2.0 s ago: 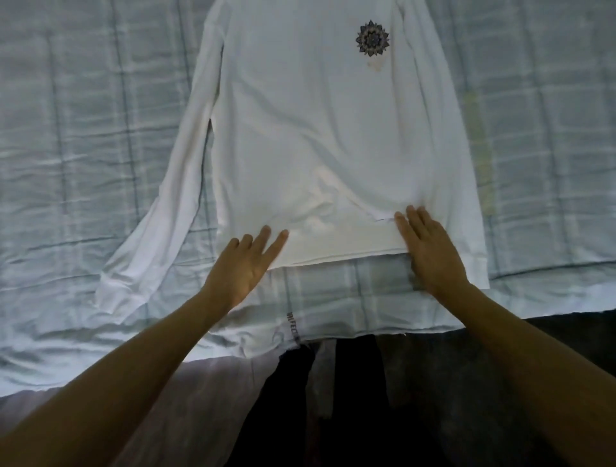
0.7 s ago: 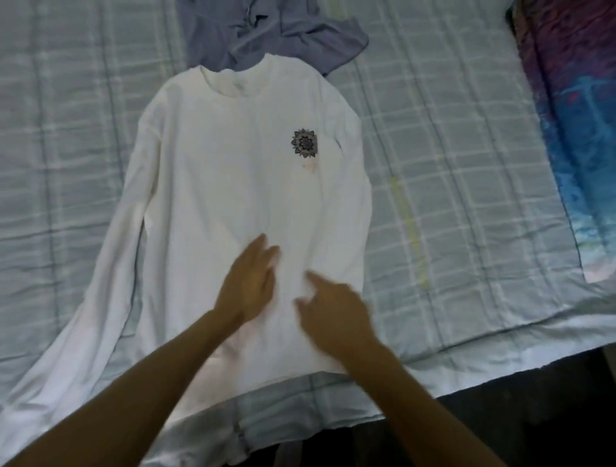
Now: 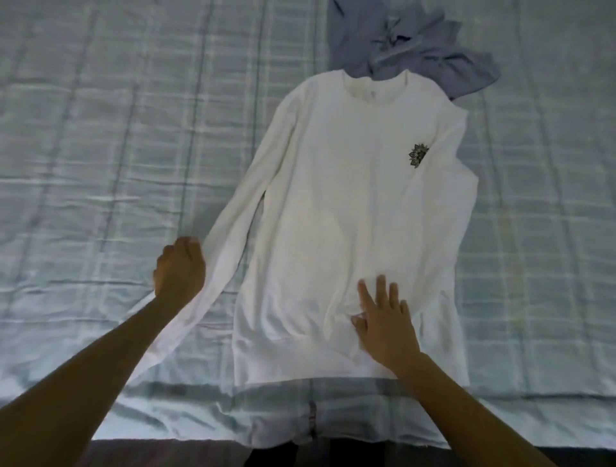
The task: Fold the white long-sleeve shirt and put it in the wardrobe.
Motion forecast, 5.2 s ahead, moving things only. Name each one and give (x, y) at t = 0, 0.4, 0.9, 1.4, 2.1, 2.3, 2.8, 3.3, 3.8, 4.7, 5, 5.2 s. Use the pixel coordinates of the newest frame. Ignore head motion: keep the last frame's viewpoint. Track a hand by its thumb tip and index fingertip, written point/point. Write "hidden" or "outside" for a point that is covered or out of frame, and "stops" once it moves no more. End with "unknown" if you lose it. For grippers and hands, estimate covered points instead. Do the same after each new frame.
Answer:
white long-sleeve shirt: (351, 226) (352, 230) (382, 225) (380, 221) (394, 223) (391, 222) (371, 218) (371, 220) (370, 229) (363, 234) (366, 226) (366, 225)
left hand: (192, 242)/(190, 245) (222, 270)/(208, 268) (413, 301)/(397, 259) (291, 292)/(266, 260) (384, 317)/(383, 300) (372, 341)/(375, 307) (350, 360)/(354, 338) (368, 374)/(375, 337) (363, 361)/(364, 350) (364, 350)/(360, 354) (351, 391)/(368, 355) (360, 387)/(362, 358)
right hand: (351, 312)/(364, 278) (347, 348)/(362, 298) (401, 301)/(396, 286) (373, 334)/(373, 311) (432, 339)/(433, 322) (447, 321)/(469, 315) (356, 357)/(354, 343) (381, 388)/(380, 339) (388, 378)/(381, 343) (385, 146)/(396, 134) (402, 187)/(411, 200) (431, 165)/(434, 165)

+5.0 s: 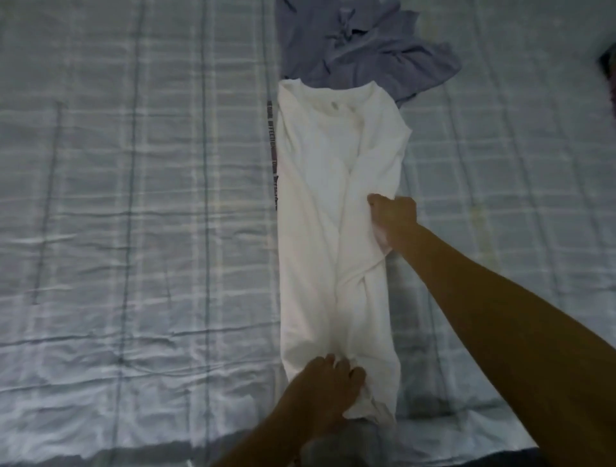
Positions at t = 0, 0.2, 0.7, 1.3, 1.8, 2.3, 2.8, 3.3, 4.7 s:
white long-sleeve shirt: (337, 241) (336, 241) (328, 244) (332, 234) (330, 215) (325, 211) (328, 274) (317, 249) hidden
left hand: (336, 425)/(350, 382) (344, 422)/(345, 387) (361, 425)/(352, 377) (368, 362)/(363, 340) (328, 291)/(327, 258) (316, 313)/(326, 282) (278, 182)/(284, 187) (323, 305)/(311, 244) unknown
right hand: (371, 195)/(382, 206) (399, 171)/(402, 170) (339, 215)/(336, 201) (351, 400)/(350, 308) (371, 271)/(371, 241) (345, 328)/(341, 281) (400, 197)/(389, 166) (315, 299)/(322, 233) unknown

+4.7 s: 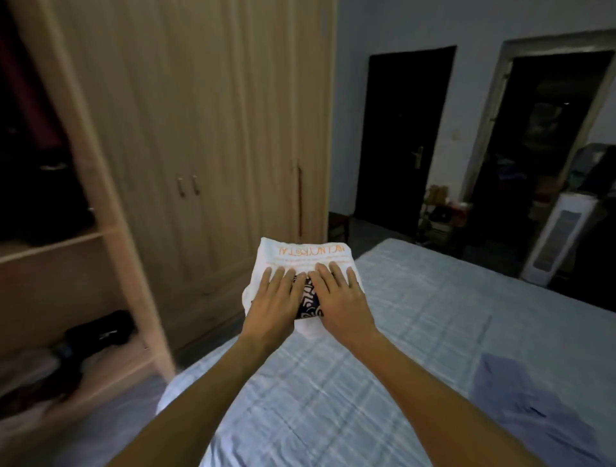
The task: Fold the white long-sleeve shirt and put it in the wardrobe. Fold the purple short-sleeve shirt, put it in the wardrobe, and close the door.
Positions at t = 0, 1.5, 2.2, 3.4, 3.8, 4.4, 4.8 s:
white long-sleeve shirt: (303, 281) outside outside outside outside outside hidden
left hand: (278, 320)/(295, 282) outside outside outside outside (27, 276)/(47, 274) (129, 305)/(151, 300)
right hand: (321, 309)/(317, 277) outside outside outside (2, 218)/(9, 212) (65, 280)/(81, 274) (152, 307)/(170, 300)

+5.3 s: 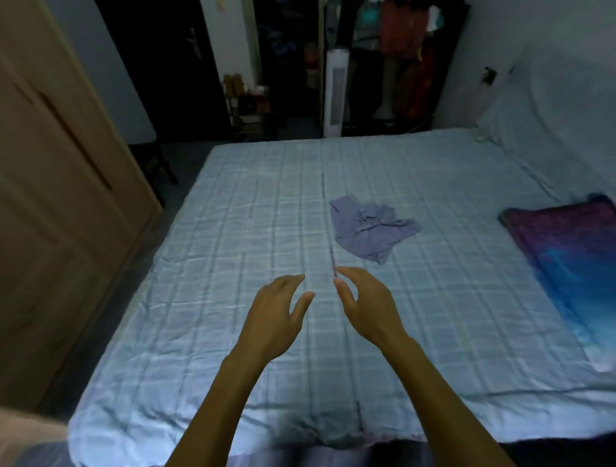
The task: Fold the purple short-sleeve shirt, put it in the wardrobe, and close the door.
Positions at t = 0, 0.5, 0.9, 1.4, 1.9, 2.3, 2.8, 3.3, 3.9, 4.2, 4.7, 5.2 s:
purple short-sleeve polo shirt: (370, 229) (370, 229) (370, 229) (370, 229) (370, 223) (374, 196) (360, 189) (351, 215) (348, 215) (346, 200) (342, 143) (352, 192)
left hand: (311, 291)/(304, 272) (375, 245)/(369, 238) (381, 222)/(374, 226) (374, 223)/(369, 220) (369, 231)/(368, 230) (372, 190)/(372, 191) (338, 152)/(334, 153) (327, 146)/(330, 142) (284, 160)/(291, 157) (284, 142)/(290, 143) (285, 71)/(289, 68) (301, 176)/(305, 175)
right hand: (336, 281)/(335, 270) (393, 251)/(391, 248) (388, 234)/(387, 234) (384, 235)/(383, 235) (384, 237)/(382, 235) (373, 200)/(370, 193) (381, 180)/(383, 180) (364, 203)/(365, 204) (393, 187)/(395, 185) (400, 153)/(402, 152) (408, 73)/(405, 70) (413, 182)/(415, 180)

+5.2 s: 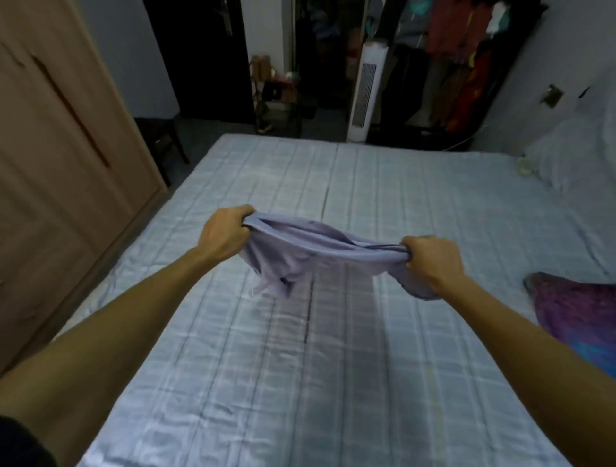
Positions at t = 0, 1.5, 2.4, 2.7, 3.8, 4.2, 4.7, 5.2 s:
purple short-sleeve polo shirt: (322, 250) (323, 379) (324, 375) (320, 373) (312, 371) (320, 372) (332, 390) (319, 370)
left hand: (244, 230)/(256, 224) (317, 328)/(314, 318) (338, 322)/(336, 307) (296, 298)/(293, 290) (242, 293)/(239, 297) (319, 323)/(317, 329) (333, 353)/(332, 328) (312, 341)/(307, 323)
right hand: (401, 258)/(405, 253) (346, 337)/(357, 322) (430, 350)/(439, 355) (364, 322)/(370, 316) (289, 330)/(292, 313) (350, 334)/(351, 333) (424, 353)/(416, 359) (307, 352)/(312, 349)

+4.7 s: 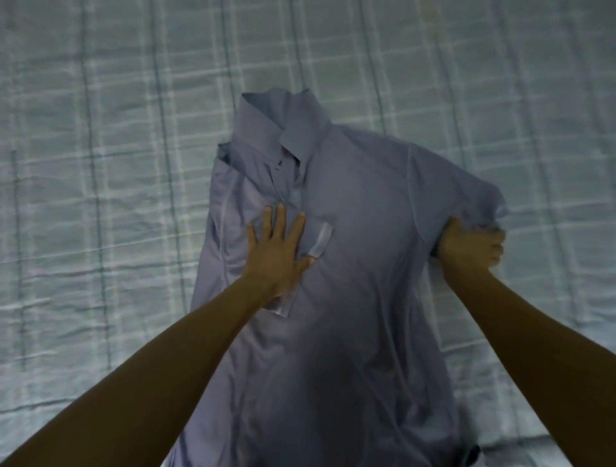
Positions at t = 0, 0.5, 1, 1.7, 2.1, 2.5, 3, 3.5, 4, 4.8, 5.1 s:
purple short-sleeve polo shirt: (322, 303) (292, 308) (291, 316) (290, 356) (303, 379) (310, 349) (292, 402) (282, 349) (271, 384) (278, 308) (287, 400)
left hand: (313, 253)/(300, 210) (268, 250)/(250, 214) (270, 319)/(266, 290) outside/(169, 447) outside outside/(331, 457) outside/(252, 460) outside outside (268, 430)/(277, 412) outside
right hand: (481, 212)/(457, 221) (259, 288)/(269, 270) (300, 318)/(299, 292) (306, 447)/(310, 414) outside (434, 461)/(464, 444) outside outside outside (320, 419)/(310, 412) outside

